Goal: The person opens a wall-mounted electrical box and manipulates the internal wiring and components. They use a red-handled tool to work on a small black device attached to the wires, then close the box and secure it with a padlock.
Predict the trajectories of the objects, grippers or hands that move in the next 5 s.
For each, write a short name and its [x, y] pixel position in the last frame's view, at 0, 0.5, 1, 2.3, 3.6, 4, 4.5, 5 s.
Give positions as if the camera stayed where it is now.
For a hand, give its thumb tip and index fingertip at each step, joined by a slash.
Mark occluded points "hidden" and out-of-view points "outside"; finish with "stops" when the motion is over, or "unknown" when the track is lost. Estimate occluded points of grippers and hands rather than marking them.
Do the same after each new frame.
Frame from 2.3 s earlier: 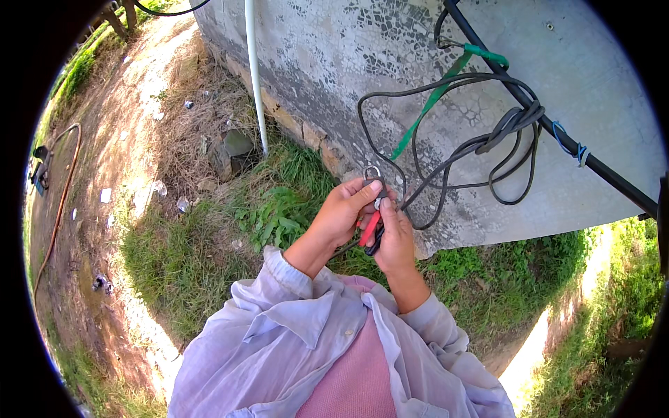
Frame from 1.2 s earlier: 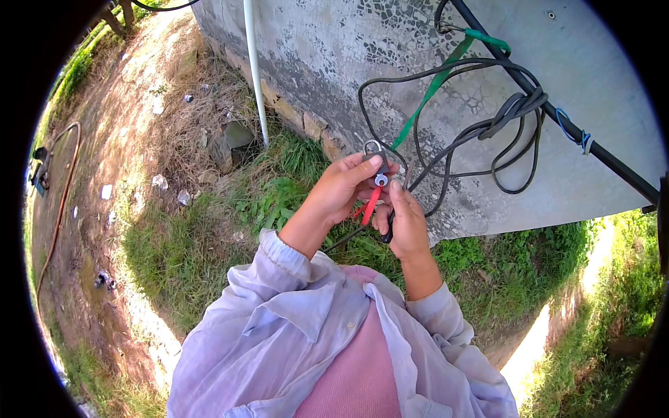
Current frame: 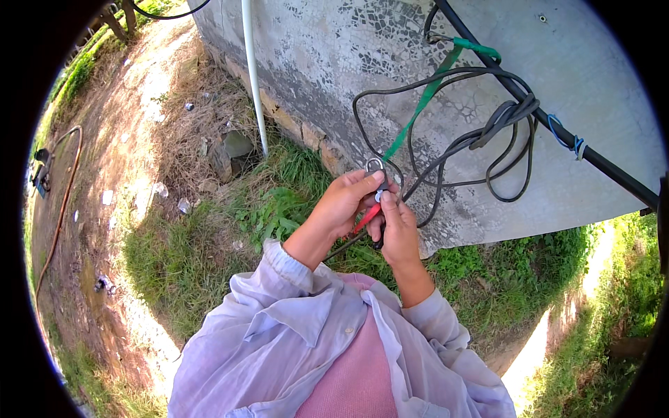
small dark padlock with silver shackle: [378, 176] [374, 178] [325, 151] [346, 208] [330, 291] [342, 266] [349, 239] [358, 251]
bunch of keys with red strap and black fob: [373, 214] [369, 210] [385, 197] [387, 302] [389, 274] [360, 292] [384, 281] [374, 289]
left hand: [378, 175]/[389, 185] [375, 172]/[385, 180] [317, 145]/[332, 154] [338, 200]/[357, 212] [333, 300]/[350, 292] [334, 269]/[356, 263] [336, 232]/[362, 233] [350, 247]/[371, 249]
right hand: [388, 195]/[373, 206] [375, 197]/[367, 206] [401, 171]/[383, 187] [398, 295]/[398, 317] [403, 256]/[393, 258] [366, 272]/[361, 278] [379, 277]/[376, 279] [374, 276]/[374, 280]

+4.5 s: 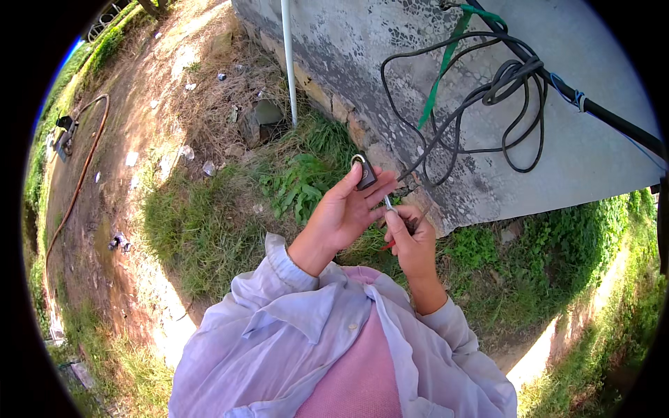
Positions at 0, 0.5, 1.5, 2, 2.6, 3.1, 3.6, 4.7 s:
small dark padlock with silver shackle: [365, 172] [373, 187] [372, 192] [371, 184] [375, 185] [374, 183] [377, 185] [375, 194]
bunch of keys with red strap and black fob: [395, 219] [385, 229] [377, 233] [373, 223] [381, 225] [378, 223] [383, 215] [382, 234]
left hand: [353, 163]/[378, 170] [365, 180]/[386, 188] [366, 184]/[384, 192] [365, 176]/[384, 187] [370, 177]/[387, 185] [369, 178]/[386, 184] [372, 179]/[388, 184] [374, 192]/[390, 197]
right hand: [391, 215]/[388, 217] [387, 215]/[386, 220] [383, 209]/[373, 220] [381, 203]/[374, 214] [388, 201]/[377, 213] [385, 200]/[376, 212] [387, 200]/[381, 209] [393, 207]/[380, 218]

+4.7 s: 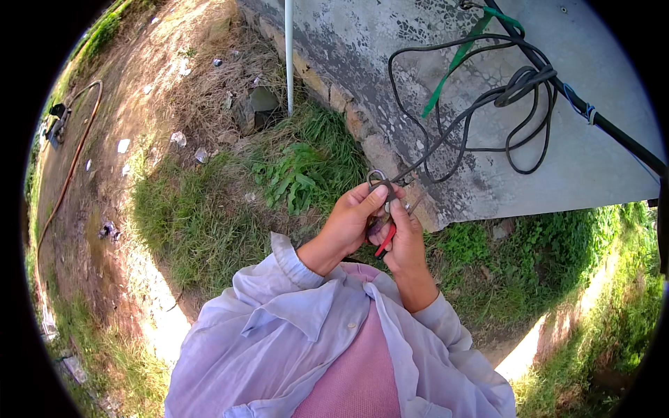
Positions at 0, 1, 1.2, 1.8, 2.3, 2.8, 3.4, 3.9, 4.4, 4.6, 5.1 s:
small dark padlock with silver shackle: [382, 188] [361, 172] [367, 203] [333, 270] [355, 208] [351, 201] [363, 214] [366, 219] [363, 205] [357, 192] [361, 189]
bunch of keys with red strap and black fob: [386, 229] [384, 239] [384, 230] [369, 295] [382, 252] [386, 246] [381, 234] [376, 240] [376, 229] [384, 228] [368, 228]
left hand: [381, 186]/[396, 192] [367, 180]/[372, 171] [379, 215]/[377, 206] [339, 281]/[342, 278] [354, 201]/[363, 212] [357, 207]/[363, 206] [371, 226]/[379, 216] [370, 230]/[382, 223] [366, 207]/[375, 198] [355, 192]/[370, 189] [356, 181]/[374, 189]
right hand: [398, 201]/[384, 212] [379, 218]/[378, 211] [385, 207]/[384, 194] [357, 264]/[350, 273] [383, 244]/[367, 228] [386, 243]/[381, 203] [382, 227]/[383, 198] [380, 227]/[383, 191] [382, 215]/[377, 217] [388, 214]/[383, 220] [374, 215]/[372, 221]

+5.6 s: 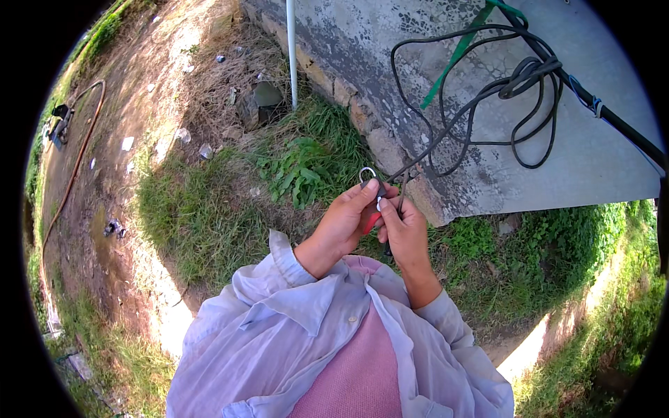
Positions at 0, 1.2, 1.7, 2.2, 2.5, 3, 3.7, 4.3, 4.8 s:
small dark padlock with silver shackle: [372, 184] [378, 189] [376, 190] [375, 194] [374, 189] [373, 193] [370, 194] stops
bunch of keys with red strap and black fob: [377, 219] [382, 223] [376, 224] [379, 228] [374, 222] [374, 225] [375, 234] stops
left hand: [373, 184]/[390, 192] [375, 185]/[393, 194] [373, 187]/[391, 193] [373, 190]/[391, 198] [370, 182]/[387, 189] [369, 189]/[387, 198] [364, 188]/[386, 194] [373, 200]/[389, 196] [369, 199]/[383, 192]

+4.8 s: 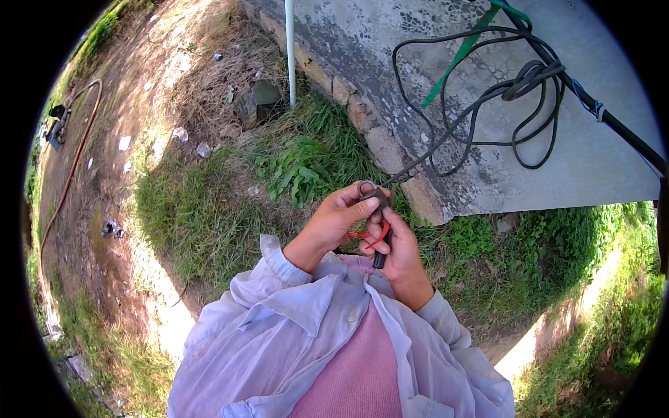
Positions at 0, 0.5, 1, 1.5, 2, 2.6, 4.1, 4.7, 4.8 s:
small dark padlock with silver shackle: [374, 199] [373, 195] [380, 193] [383, 194] [381, 193] [368, 195] [368, 185] [377, 191] [377, 191]
bunch of keys with red strap and black fob: [382, 235] [381, 233] [384, 228] [387, 225] [383, 228] [361, 225] [371, 224] stops
left hand: [373, 200]/[387, 193] [361, 179]/[378, 181] [363, 180]/[385, 180] [357, 184]/[368, 181] [382, 199]/[395, 199] [372, 200]/[379, 198] [364, 185]/[384, 186] [373, 191]/[389, 193] [373, 191]/[390, 192]
right hand: [391, 207]/[379, 220] [392, 205]/[379, 218] [397, 203]/[384, 213] [401, 206]/[387, 214] [397, 210]/[384, 221] [403, 202]/[398, 198] [384, 207]/[370, 214] [387, 210]/[373, 218] [385, 211]/[373, 218]

